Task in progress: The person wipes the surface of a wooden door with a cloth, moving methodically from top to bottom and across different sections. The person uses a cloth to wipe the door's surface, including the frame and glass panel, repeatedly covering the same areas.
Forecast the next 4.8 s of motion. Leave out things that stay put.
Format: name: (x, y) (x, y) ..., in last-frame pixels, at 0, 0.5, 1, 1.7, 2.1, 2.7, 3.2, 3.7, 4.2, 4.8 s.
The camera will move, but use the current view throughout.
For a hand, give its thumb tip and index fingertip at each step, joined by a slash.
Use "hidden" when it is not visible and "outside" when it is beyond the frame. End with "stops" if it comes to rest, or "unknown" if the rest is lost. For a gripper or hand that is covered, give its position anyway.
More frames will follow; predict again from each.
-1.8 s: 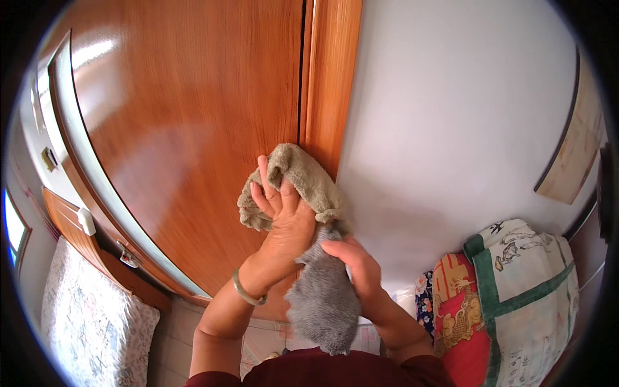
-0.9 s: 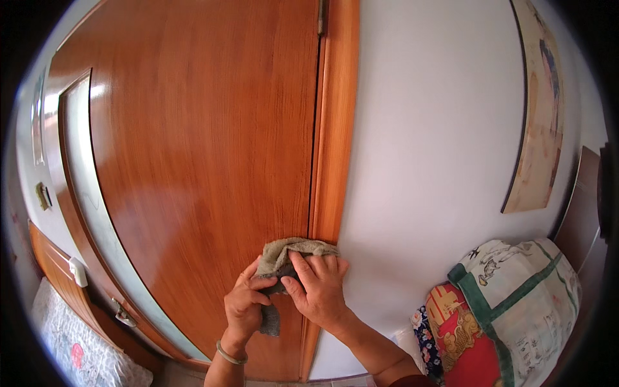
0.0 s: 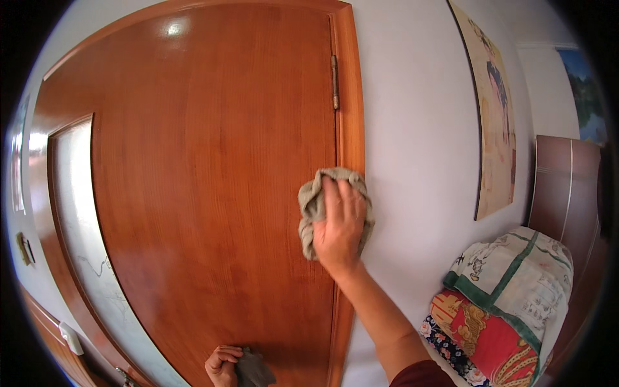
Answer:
khaki cloth: (336, 208) (315, 45) (316, 45) (143, 162) (192, 346) (160, 268) (174, 54) (147, 163) (154, 278) (207, 372)
gray cloth: (253, 369) (239, 371) (116, 370) (105, 356) (103, 351) (105, 350) (104, 351) (103, 351) (103, 351) (96, 342)
left hand: (234, 358)/(237, 361) (218, 366)/(225, 364) (82, 344)/(70, 338) (81, 321)/(79, 319) (74, 318)/(81, 323) (83, 319)/(84, 319) (84, 322)/(85, 321) (76, 319)/(83, 321) (72, 317)/(81, 321) (80, 317)/(77, 317)
right hand: (323, 210)/(329, 179) (300, 20)/(315, 14) (286, 27)/(307, 25) (135, 178)/(120, 142) (178, 354)/(171, 338) (144, 272)/(154, 242) (142, 35)/(169, 14) (113, 87)/(137, 65) (137, 283)/(145, 260) (191, 367)/(200, 359)

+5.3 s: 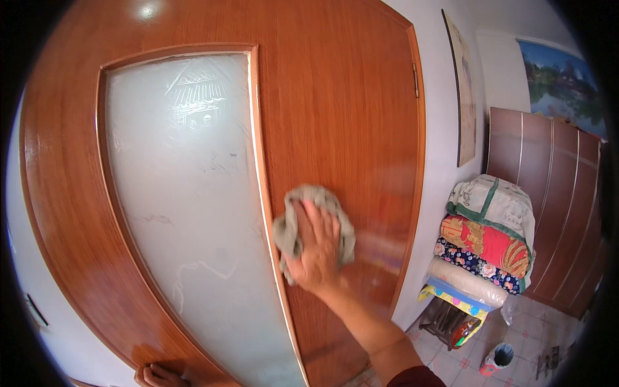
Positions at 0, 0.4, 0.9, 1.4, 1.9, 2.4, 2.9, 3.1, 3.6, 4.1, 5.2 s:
khaki cloth: (313, 228) (312, 53) (333, 118) (351, 180) (338, 315) (348, 340) (355, 256) (345, 192) (285, 79) (342, 162) (364, 327)
left hand: (151, 362)/(148, 365) (152, 363)/(148, 365) (146, 368)/(142, 371) (136, 367)/(131, 367) (137, 359)/(132, 361) (135, 357)/(131, 360) (143, 362)/(141, 363) (147, 363)/(146, 364) (147, 355)/(144, 358) (144, 342)/(137, 344) (125, 358)/(109, 359)
right hand: (280, 242)/(295, 203) (270, 34)/(293, 9) unknown

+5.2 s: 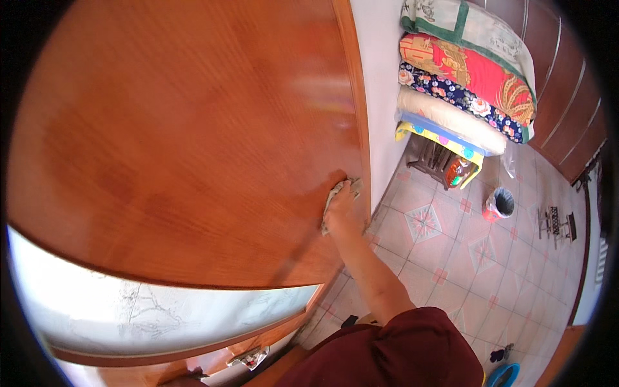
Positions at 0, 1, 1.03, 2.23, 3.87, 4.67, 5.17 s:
khaki cloth: (340, 199) (230, 162) (235, 143) (364, 172) hidden hidden hidden
left hand: (158, 374)/(154, 385) (157, 351)/(144, 362) (156, 350)/(144, 360) (147, 332)/(134, 347) unknown
right hand: (350, 181)/(345, 185) (202, 210)/(180, 160) (202, 193)/(186, 136) (367, 157)/(366, 162) unknown

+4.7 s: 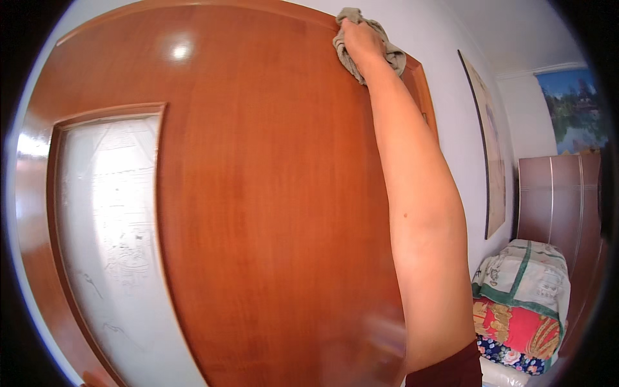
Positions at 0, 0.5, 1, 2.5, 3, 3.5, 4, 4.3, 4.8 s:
khaki cloth: (368, 46) (332, 32) (173, 24) (415, 135) (328, 211) (250, 356) outside outside (210, 227)
right hand: (348, 21)/(354, 28) (298, 4)/(312, 14) (99, 33)/(115, 46) (394, 111)/(390, 111) (265, 156)/(288, 118) (219, 358)/(230, 335) outside outside (194, 221)/(194, 156)

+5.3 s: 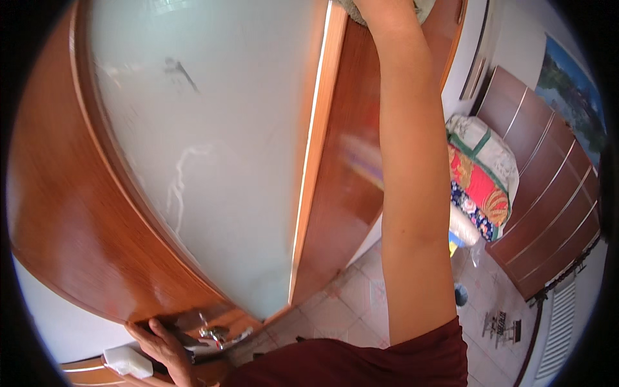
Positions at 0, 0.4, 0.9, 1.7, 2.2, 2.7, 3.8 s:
khaki cloth: (382, 8) (343, 87) (320, 177) (298, 268) (303, 222) (357, 12) hidden
left hand: (147, 319)/(124, 315) (141, 321)/(121, 317) (142, 322)/(121, 319) (138, 327)/(118, 326) (141, 322)/(126, 319) (153, 312)/(134, 307) (163, 312)/(146, 310)
right hand: outside (317, 43)/(357, 2) (287, 187)/(320, 156) (282, 279)/(288, 270) (282, 238)/(291, 212) outside unknown

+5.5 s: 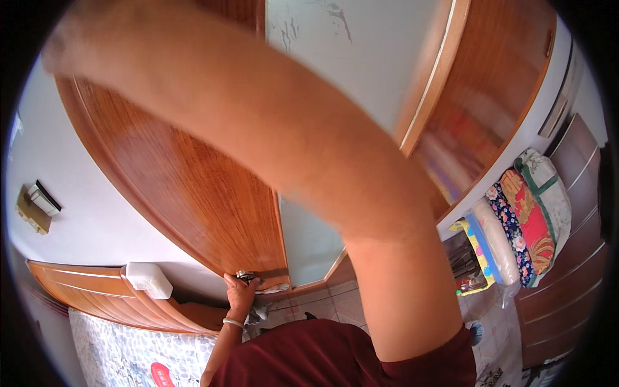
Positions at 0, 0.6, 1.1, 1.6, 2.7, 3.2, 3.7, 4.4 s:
khaki cloth: hidden (219, 246) (221, 213) outside hidden hidden hidden (245, 239)
gray cloth: (255, 314) (250, 307) (263, 300) hidden (261, 306) (270, 329) (277, 317) (224, 334)
left hand: (259, 277)/(233, 271) (254, 280)/(230, 261) (267, 274)/(241, 266) (265, 268)/(250, 266) (262, 278)/(250, 277) (262, 279)/(260, 285) (273, 278)/(262, 279) (222, 297)/(219, 296)

